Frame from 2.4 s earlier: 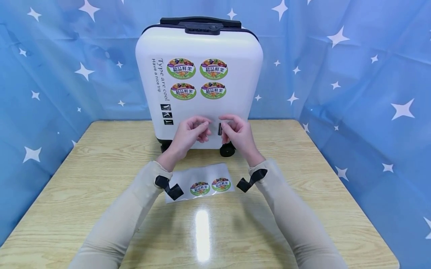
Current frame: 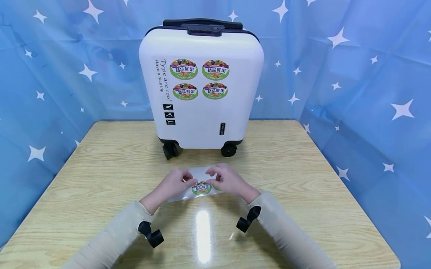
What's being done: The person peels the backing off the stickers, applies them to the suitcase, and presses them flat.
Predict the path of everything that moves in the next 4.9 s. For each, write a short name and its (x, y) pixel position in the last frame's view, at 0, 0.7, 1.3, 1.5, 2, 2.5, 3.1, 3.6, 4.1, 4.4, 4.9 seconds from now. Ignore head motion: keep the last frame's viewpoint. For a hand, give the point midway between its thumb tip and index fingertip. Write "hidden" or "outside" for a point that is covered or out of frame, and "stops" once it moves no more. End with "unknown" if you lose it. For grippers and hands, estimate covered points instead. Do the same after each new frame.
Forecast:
white sticker backing sheet: (200, 182) (200, 180) (199, 181) (198, 180) (198, 180) (198, 180) (198, 178) (198, 175) (200, 169) stops
oval fruit sticker: (201, 188) (202, 188) (201, 187) (201, 186) (201, 186) (201, 186) (200, 184) (202, 180) (206, 176) stops
left hand: (200, 181) (193, 188) (194, 188) (194, 188) (193, 187) (191, 191) (193, 184) (196, 181) (201, 179) (203, 178) (205, 179)

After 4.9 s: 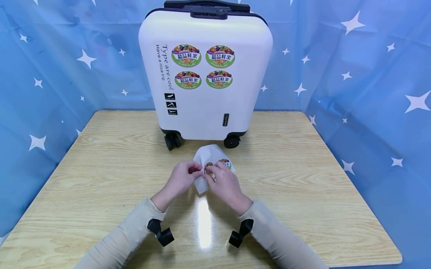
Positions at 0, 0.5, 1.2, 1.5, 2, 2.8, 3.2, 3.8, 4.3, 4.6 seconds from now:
white sticker backing sheet: (203, 163) (203, 160) (201, 163) (201, 162) (200, 163) (197, 164) (198, 169) (202, 177) stops
oval fruit sticker: (210, 169) (210, 166) (211, 167) (213, 166) (213, 166) (220, 170) (229, 158) (225, 157) (218, 158) (213, 161)
oval fruit sticker: (224, 164) (220, 160) (225, 160) (228, 161) (223, 161) (222, 171) (221, 176) (224, 188) stops
left hand: (208, 172) (209, 173) (206, 171) (204, 171) (200, 171) (193, 172) (190, 176) (193, 174) (206, 161) (209, 157)
right hand: (209, 174) (211, 174) (215, 174) (218, 175) (222, 175) (237, 170) (244, 163) (239, 163) (234, 164) (229, 167)

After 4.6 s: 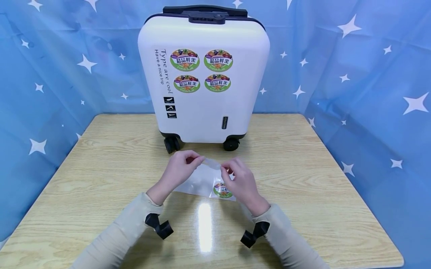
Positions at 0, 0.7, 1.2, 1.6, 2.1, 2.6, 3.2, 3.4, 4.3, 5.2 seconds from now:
oval fruit sticker: (212, 164) (208, 164) (207, 168) (208, 177) (207, 177) (207, 171) (207, 163) (205, 162) (200, 152) (195, 136)
left hand: (208, 160) (207, 161) (207, 164) (211, 171) (211, 172) (206, 167) (201, 162) (200, 160) (195, 150) (190, 135)
right hand: (228, 169) (220, 176) (221, 170) (222, 169) (219, 174) (221, 170) (222, 162) (221, 161) (215, 150) (210, 134)

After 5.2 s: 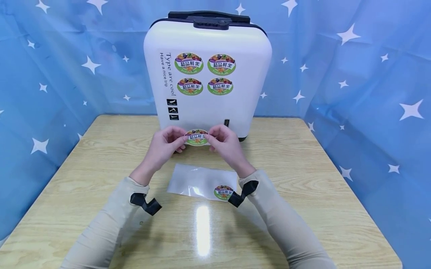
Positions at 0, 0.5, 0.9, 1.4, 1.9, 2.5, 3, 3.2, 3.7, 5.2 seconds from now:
oval fruit sticker: (197, 137) (194, 129) (193, 123) (191, 116) (191, 110) (190, 107) stops
left hand: (192, 136) (190, 128) (189, 123) (188, 114) (187, 107) stops
right hand: (212, 136) (209, 128) (207, 123) (205, 116) (204, 110) (203, 106) stops

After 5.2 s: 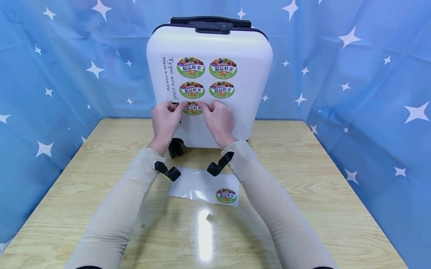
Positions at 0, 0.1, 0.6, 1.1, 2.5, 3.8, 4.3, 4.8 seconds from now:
left hand: (189, 108) (188, 109) (190, 117) (196, 122) (196, 126) (199, 145) (204, 154) (209, 159)
right hand: (207, 109) (208, 110) (209, 117) (208, 121) (205, 124) (210, 141) (215, 151) (219, 157)

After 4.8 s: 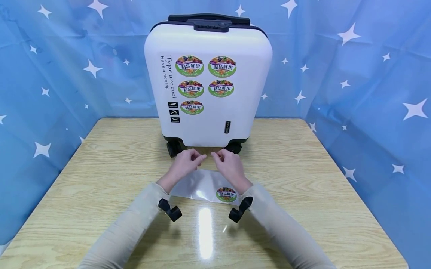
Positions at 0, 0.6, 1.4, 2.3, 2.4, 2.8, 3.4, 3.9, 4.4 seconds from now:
white sticker backing sheet: (204, 185) (204, 185) (204, 185) (205, 186) (205, 185) (205, 186) (203, 184) (201, 181) (207, 170)
oval fruit sticker: (226, 194) (226, 194) (226, 194) (228, 194) (228, 193) (228, 189) (226, 185) (224, 181) hidden
left hand: (209, 158) (215, 173) (226, 196) (228, 195) (229, 198) (229, 195) (228, 191) (230, 186) (230, 183)
right hand: (219, 156) (226, 168) (241, 181) (244, 181) (244, 181) (245, 182) (242, 183) (234, 180) (229, 180)

